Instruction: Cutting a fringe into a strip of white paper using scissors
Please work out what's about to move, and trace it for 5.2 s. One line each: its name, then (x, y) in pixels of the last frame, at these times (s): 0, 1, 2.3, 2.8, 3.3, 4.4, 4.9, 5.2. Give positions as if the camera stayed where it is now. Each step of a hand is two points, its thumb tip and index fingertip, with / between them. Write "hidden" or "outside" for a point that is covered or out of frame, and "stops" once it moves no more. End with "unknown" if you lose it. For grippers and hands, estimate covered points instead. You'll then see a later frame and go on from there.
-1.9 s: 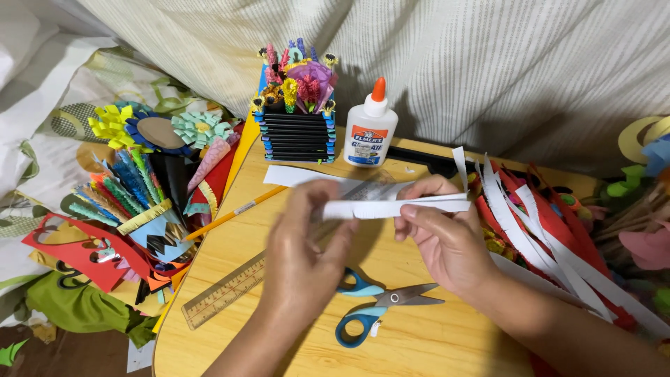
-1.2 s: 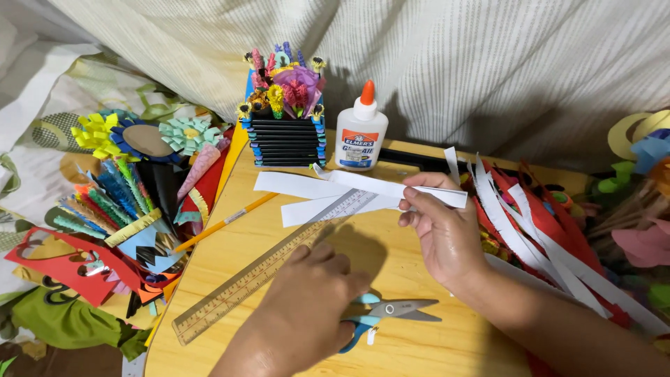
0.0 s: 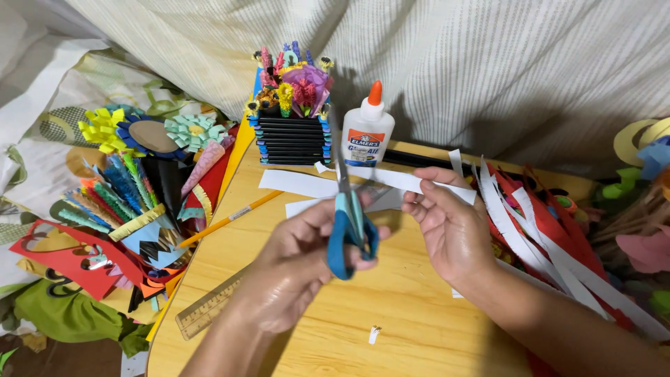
folded white paper strip: (398, 181) (442, 180) (414, 208) stops
blue-handled scissors: (351, 215) (396, 253) (387, 248) stops
left hand: (362, 263)/(372, 200) (389, 296)/(398, 261) (382, 288)/(392, 244) (381, 290)/(390, 260) (381, 291)/(388, 264) (376, 294)/(380, 273) (376, 295)/(378, 272) (377, 295)/(385, 268)
right hand: (425, 185)/(422, 176) (439, 183)/(449, 171) (410, 217)/(417, 200) (410, 215)/(418, 199) (411, 214)/(418, 199) (409, 213)/(415, 198) stops

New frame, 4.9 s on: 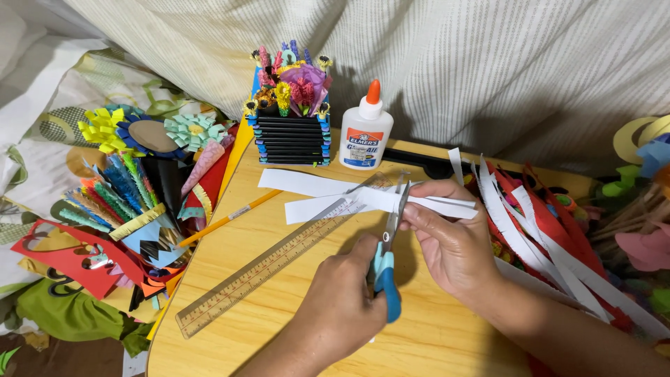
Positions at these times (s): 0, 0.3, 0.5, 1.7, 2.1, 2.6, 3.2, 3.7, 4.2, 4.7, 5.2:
left hand: (377, 293)/(378, 270) (378, 293)/(385, 266) (377, 296)/(384, 266) (378, 290)/(380, 268) (376, 290)/(380, 267) (375, 290)/(374, 268) (379, 294)/(390, 257) (379, 293)/(383, 264) (381, 288)/(383, 269) (378, 290)/(380, 276) (379, 289)/(378, 276)

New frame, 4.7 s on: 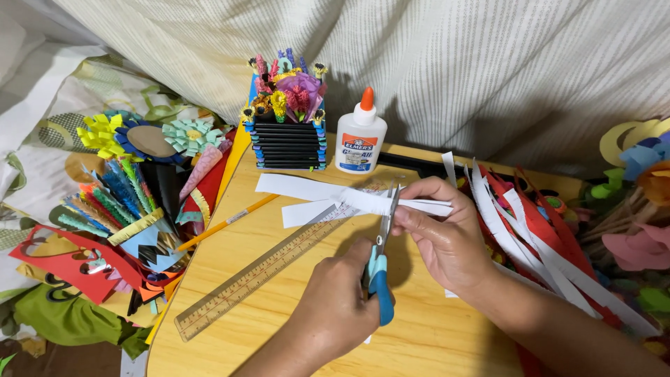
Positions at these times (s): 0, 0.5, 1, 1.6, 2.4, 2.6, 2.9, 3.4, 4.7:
folded white paper strip: (398, 204) (398, 203) (389, 205) (388, 207) (387, 206) stops
left hand: (373, 292)/(375, 278) (374, 291)/(373, 278) (371, 290)/(369, 276) (377, 298)/(390, 256) (379, 297)/(388, 261) (370, 293)/(371, 276) (381, 300)/(383, 275) (373, 291)/(378, 270) (373, 291)/(374, 281)

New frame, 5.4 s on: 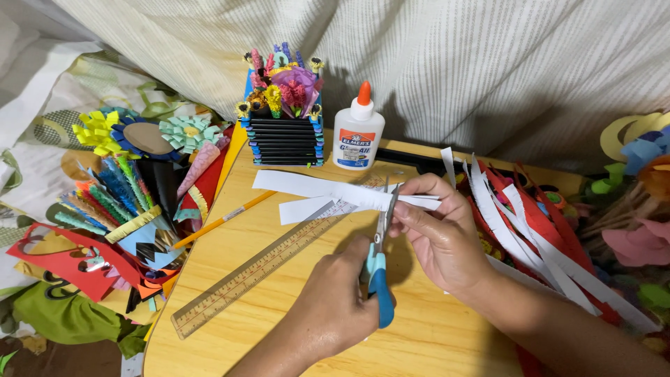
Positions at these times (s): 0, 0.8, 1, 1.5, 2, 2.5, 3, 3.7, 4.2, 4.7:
left hand: (374, 295)/(393, 246) (371, 292)/(379, 262) (375, 291)/(380, 272) (369, 290)/(374, 276) (366, 289)/(371, 273) (365, 288)/(369, 272) (367, 290)/(377, 263) (371, 290)/(379, 267) (368, 288)/(373, 272) (365, 289)/(372, 273)

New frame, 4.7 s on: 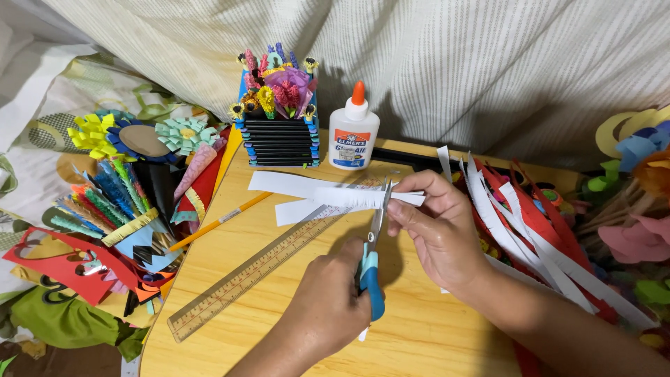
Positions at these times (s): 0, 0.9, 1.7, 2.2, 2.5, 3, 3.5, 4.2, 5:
folded white paper strip: (368, 198) (367, 196) (364, 197) (365, 195) (363, 202) (363, 203) (360, 199) (357, 204) (354, 205)
left hand: (362, 290)/(368, 273) (365, 286)/(369, 276) (373, 293)/(376, 273) (371, 290)/(374, 275) (377, 296)/(381, 268) (374, 295)/(379, 271) (371, 288)/(375, 271) (374, 293)/(385, 263) (371, 294)/(383, 259)

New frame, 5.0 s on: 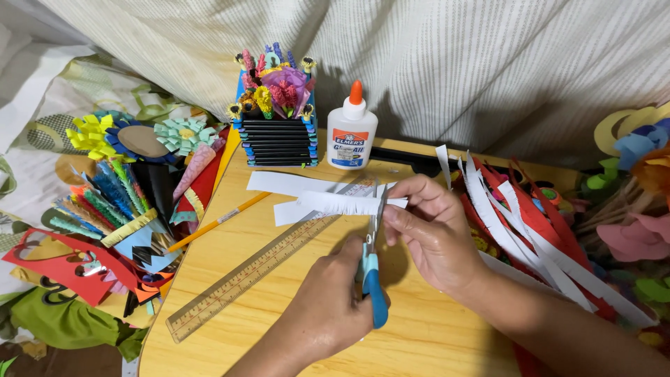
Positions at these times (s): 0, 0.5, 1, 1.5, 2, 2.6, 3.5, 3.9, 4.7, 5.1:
folded white paper strip: (352, 204) (348, 206) (352, 195) (348, 199) (351, 197) (348, 198) (345, 198) (344, 198) (340, 182) (337, 194)
left hand: (370, 294)/(381, 258) (371, 295)/(379, 264) (366, 289)/(371, 273) (360, 288)/(362, 271) (370, 293)/(377, 269) (372, 294)/(374, 272) (362, 292)/(370, 269) (367, 295)/(372, 272) (358, 289)/(366, 269) (361, 293)/(367, 263)

